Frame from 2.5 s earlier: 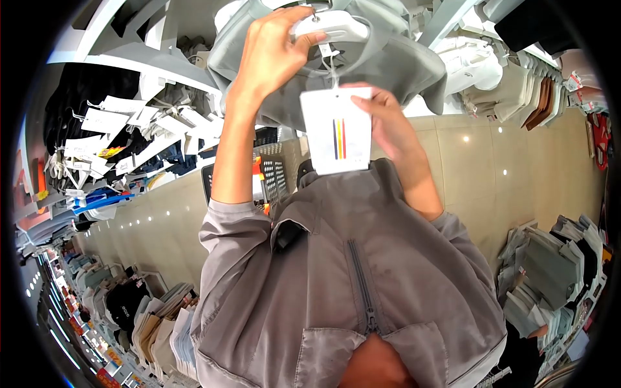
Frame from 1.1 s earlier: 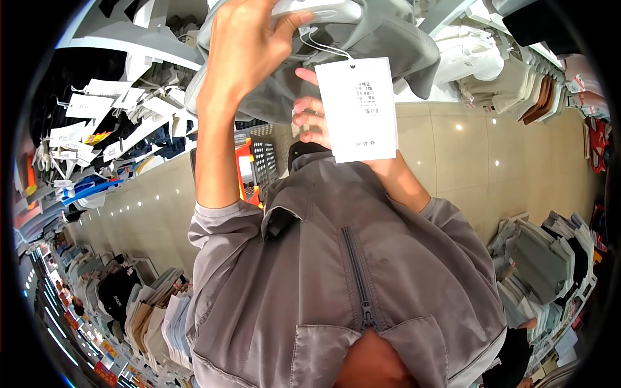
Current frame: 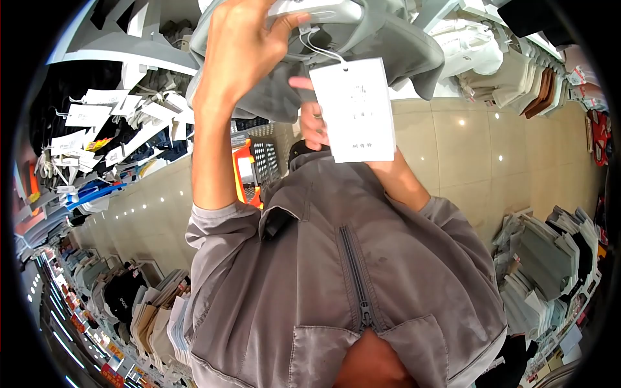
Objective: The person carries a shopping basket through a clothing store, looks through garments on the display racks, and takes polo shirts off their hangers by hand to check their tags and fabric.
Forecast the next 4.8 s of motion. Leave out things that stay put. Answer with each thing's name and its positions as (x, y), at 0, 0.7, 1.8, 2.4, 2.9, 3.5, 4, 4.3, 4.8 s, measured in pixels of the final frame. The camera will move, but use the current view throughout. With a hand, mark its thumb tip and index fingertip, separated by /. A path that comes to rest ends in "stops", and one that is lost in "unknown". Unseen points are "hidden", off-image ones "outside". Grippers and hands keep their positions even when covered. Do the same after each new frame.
grey-green polo shirt on white hanger: (325, 50) (331, 45) (331, 81) (331, 85) (325, 92) (322, 95) (322, 95) (319, 96) (307, 99)
left hand: (293, 30)/(283, 10) (310, 27)/(304, 2) (320, 43)/(310, 16) (317, 54)/(312, 29) (316, 54)/(309, 29) (320, 55)/(306, 29) (323, 55)/(311, 28) (324, 57)/(314, 30) (317, 57)/(310, 32)
right hand: (361, 77)/(293, 86) (352, 72)/(345, 54) (351, 67)/(350, 54) (354, 70)/(354, 68) (342, 85)/(347, 73) (350, 77)/(353, 75) (347, 80)/(350, 77) (341, 92)/(338, 90) (314, 90)/(313, 85)

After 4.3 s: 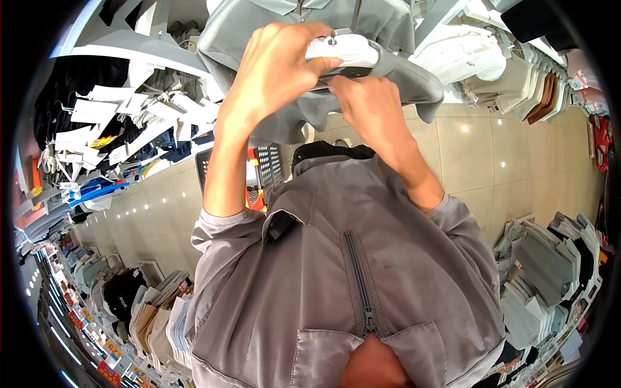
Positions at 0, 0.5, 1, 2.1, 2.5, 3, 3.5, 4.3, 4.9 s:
grey-green polo shirt on white hanger: (325, 100) (314, 103) (326, 99) (327, 84) (311, 39) (314, 36) (312, 42) stops
left hand: (332, 60)/(323, 33) (325, 60)/(319, 35) (329, 57)/(321, 30) (326, 34)/(321, 15) outside outside (293, 94)/(297, 91) (296, 209)/(297, 210) (278, 144)/(283, 146)
right hand: (348, 95)/(345, 93) (322, 93)/(321, 88) (340, 118)/(353, 76) (340, 37)/(342, 12) outside outside (340, 72)/(338, 68) (381, 186)/(380, 186) (406, 136)/(408, 133)

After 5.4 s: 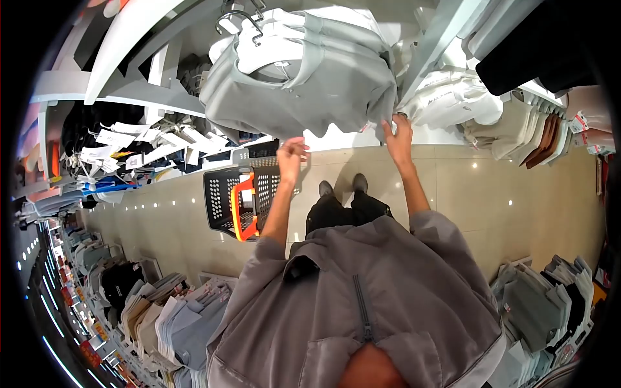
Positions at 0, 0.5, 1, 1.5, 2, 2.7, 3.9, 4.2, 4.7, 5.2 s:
grey-green polo shirt on white hanger: (296, 99) (319, 104) (334, 110) (326, 102) (308, 102) (311, 105) (313, 107) stops
left hand: (300, 145)/(304, 140) (356, 135)/(364, 143) (385, 150)/(388, 141) (386, 145)/(391, 130) (292, 164)/(295, 158) (323, 149)/(331, 143) (339, 171)/(338, 143) (332, 166)/(334, 150) (339, 156)/(343, 148) (345, 130)/(339, 132)
right hand: (384, 123)/(389, 117) (402, 122)/(394, 110) (427, 132)/(419, 123) (349, 156)/(358, 143) (352, 112)/(347, 114) (376, 106)/(363, 109) (366, 134)/(363, 138) (370, 134)/(363, 133) (359, 138)/(358, 133) (344, 151)/(353, 127)

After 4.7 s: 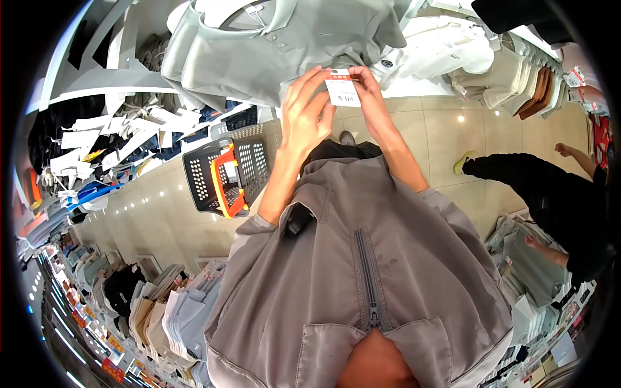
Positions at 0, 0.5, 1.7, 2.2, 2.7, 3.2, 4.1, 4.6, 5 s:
grey-green polo shirt on white hanger: (286, 56) (289, 57) (285, 64) (283, 65) (281, 66) (289, 63) (293, 63) (301, 66) (297, 70)
left hand: (325, 100)/(329, 90) (330, 69)/(322, 73) (308, 53)/(307, 40) (333, 77)/(329, 70) (313, 54)/(313, 59) (332, 58)/(333, 63) (347, 76)/(349, 76) (358, 114)/(362, 108) (348, 111)/(364, 124)
right hand: (346, 81)/(344, 75) (330, 93)/(338, 67) (365, 47)/(353, 42) (379, 51)/(364, 47) (386, 75)/(384, 67) (347, 79)/(350, 77) (358, 82)/(360, 81) (376, 82)/(375, 80) (377, 88)/(376, 86)

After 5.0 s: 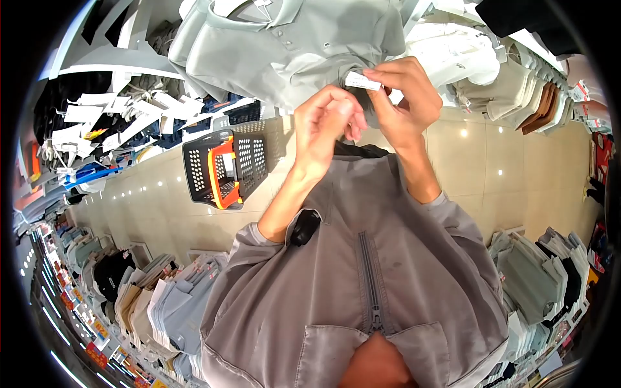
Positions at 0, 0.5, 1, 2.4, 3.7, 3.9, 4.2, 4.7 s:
left hand: (340, 95)/(357, 112) (362, 103)/(370, 103) (360, 103)/(363, 97) (353, 107)/(357, 100) (350, 98)/(354, 90) (349, 98)/(354, 91) (348, 100)/(353, 91) (342, 85)/(344, 74)
right hand: (372, 77)/(370, 74) (378, 76)/(377, 72) (371, 73)/(367, 68) (366, 78)/(362, 72) (366, 71)/(360, 65) (366, 71)/(360, 66) (364, 73)/(358, 67) (379, 80)/(378, 76)

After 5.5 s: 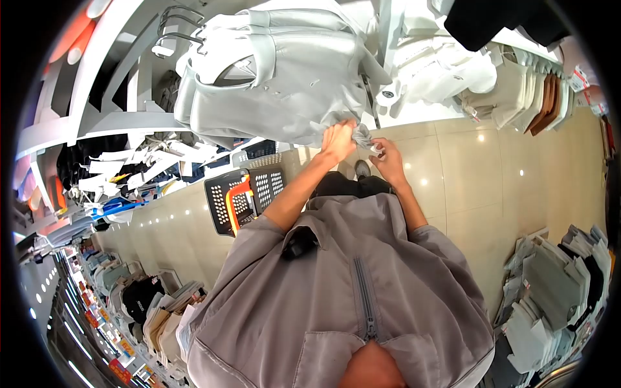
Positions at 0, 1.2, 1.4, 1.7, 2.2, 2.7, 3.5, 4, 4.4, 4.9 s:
grey-green polo shirt on white hanger: (286, 99) (274, 94) stops
black shopping basket with orange handle: (243, 198) (243, 198) (243, 198) (243, 198) (243, 198) (243, 198) (243, 198) (243, 198) (243, 198) (368, 162)
left hand: (351, 138)/(353, 128) (281, 199)/(279, 194) (250, 206)/(243, 197) (237, 207)/(226, 209) (231, 201)/(236, 213) (250, 200)/(250, 212) (280, 191)/(277, 198) (292, 178)/(292, 189) (324, 165)/(320, 177) (381, 155)/(370, 166)
right hand: (372, 157)/(374, 144) (352, 156)/(352, 159) (360, 174)/(360, 175) (358, 190)/(359, 189) (369, 223)/(371, 222) (392, 223)/(394, 223) (409, 209)/(409, 208) (425, 176)/(425, 177) (448, 152)/(447, 153) (473, 164)/(471, 165)

